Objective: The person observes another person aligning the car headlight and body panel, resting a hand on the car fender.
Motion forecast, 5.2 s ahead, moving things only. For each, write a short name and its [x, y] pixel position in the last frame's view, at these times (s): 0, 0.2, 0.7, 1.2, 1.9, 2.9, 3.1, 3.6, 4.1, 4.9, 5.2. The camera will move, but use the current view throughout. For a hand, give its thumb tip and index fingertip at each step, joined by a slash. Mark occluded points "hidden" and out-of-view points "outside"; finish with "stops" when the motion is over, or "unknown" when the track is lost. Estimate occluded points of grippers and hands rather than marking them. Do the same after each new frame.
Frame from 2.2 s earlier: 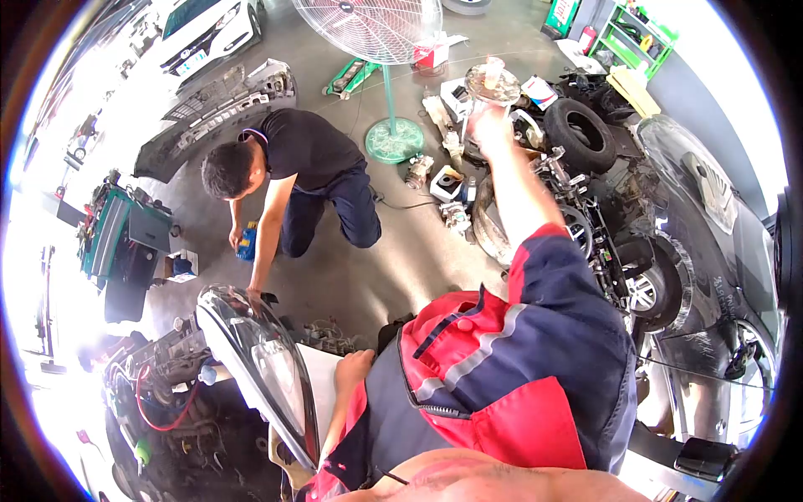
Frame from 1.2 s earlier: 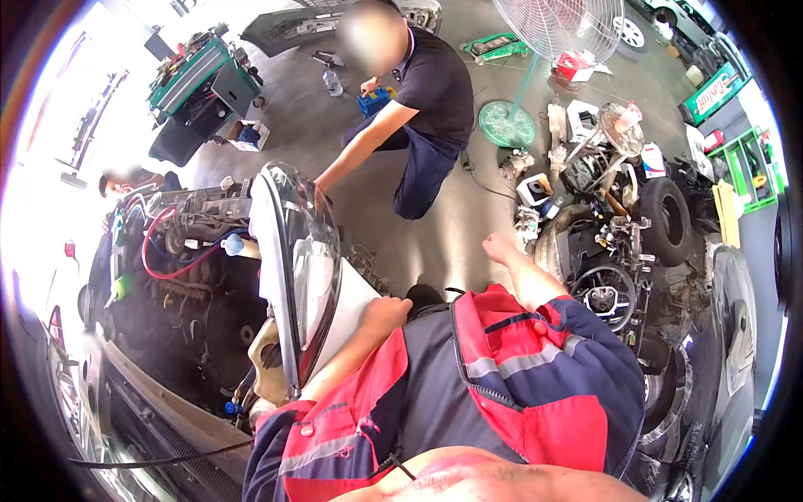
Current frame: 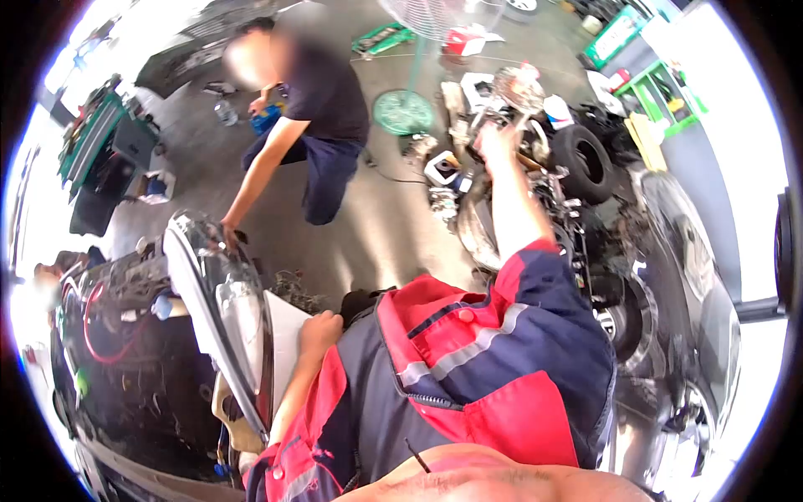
right hand: [484, 134]/[496, 130] [610, 69]/[611, 68] [423, 242]/[426, 233] [392, 282]/[392, 279] [394, 281]/[396, 276] [391, 284]/[395, 277] [390, 284]/[395, 277] [391, 274]/[394, 267] [592, 72]/[601, 73] [400, 242]/[405, 240] [389, 288]/[388, 284]

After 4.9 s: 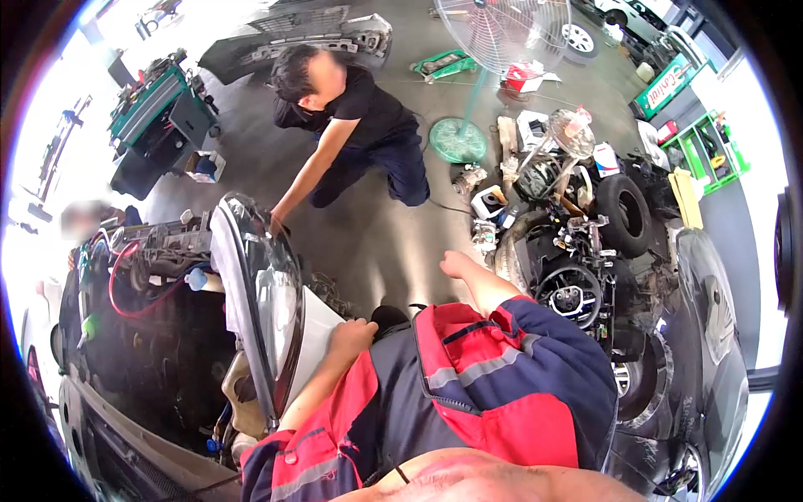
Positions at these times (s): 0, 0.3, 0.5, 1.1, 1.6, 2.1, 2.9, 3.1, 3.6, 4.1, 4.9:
right hand: [441, 265]/[445, 264] [423, 307]/[422, 303] [424, 298]/[426, 296] [425, 300]/[429, 295] stops

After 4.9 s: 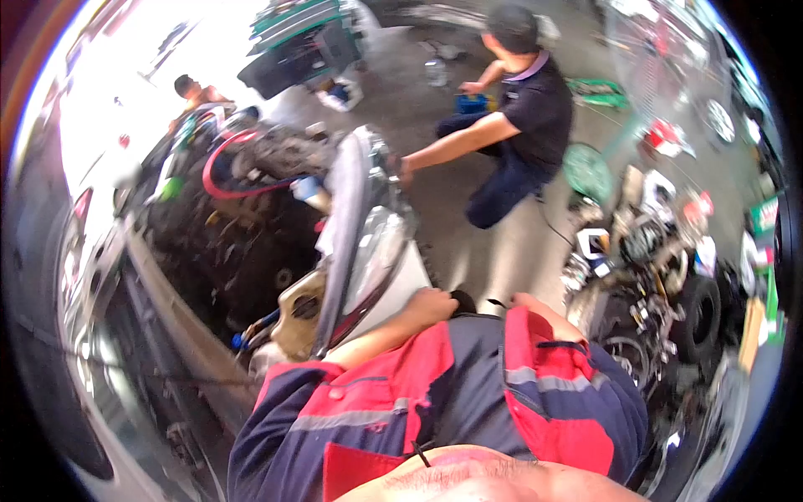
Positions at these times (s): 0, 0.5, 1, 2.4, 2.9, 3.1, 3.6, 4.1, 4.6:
left hand: [447, 311]/[444, 310] [448, 311]/[444, 310] [449, 311]/[445, 310] [452, 302]/[451, 297] [472, 286]/[461, 289] [487, 269]/[477, 271] [479, 272]/[474, 271] [475, 294]/[469, 292] [471, 307]/[463, 309]
right hand: [508, 310]/[511, 306] [507, 307]/[512, 305] [506, 306]/[511, 304] [494, 249]/[499, 249] [527, 258]/[526, 255] [551, 244]/[551, 244] [580, 274]/[580, 275] [559, 247]/[559, 246] [557, 260]/[557, 259]

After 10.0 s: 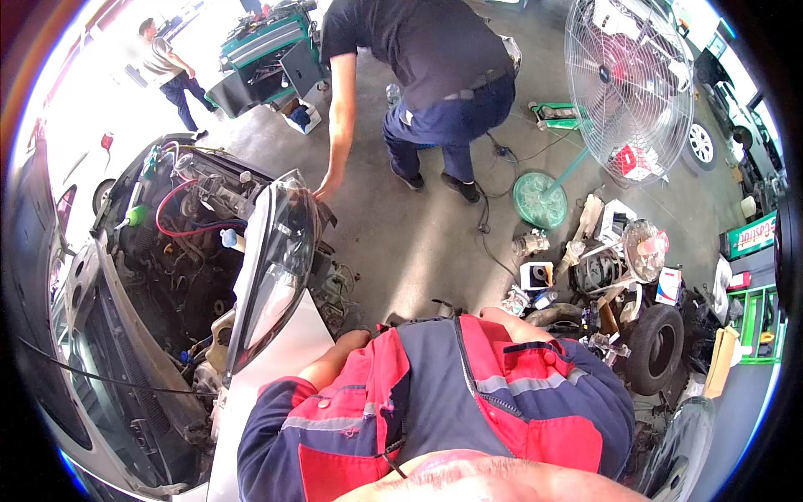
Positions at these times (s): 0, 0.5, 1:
left hand: [370, 341]/[369, 341] [371, 339]/[370, 340] [385, 332]/[382, 331]

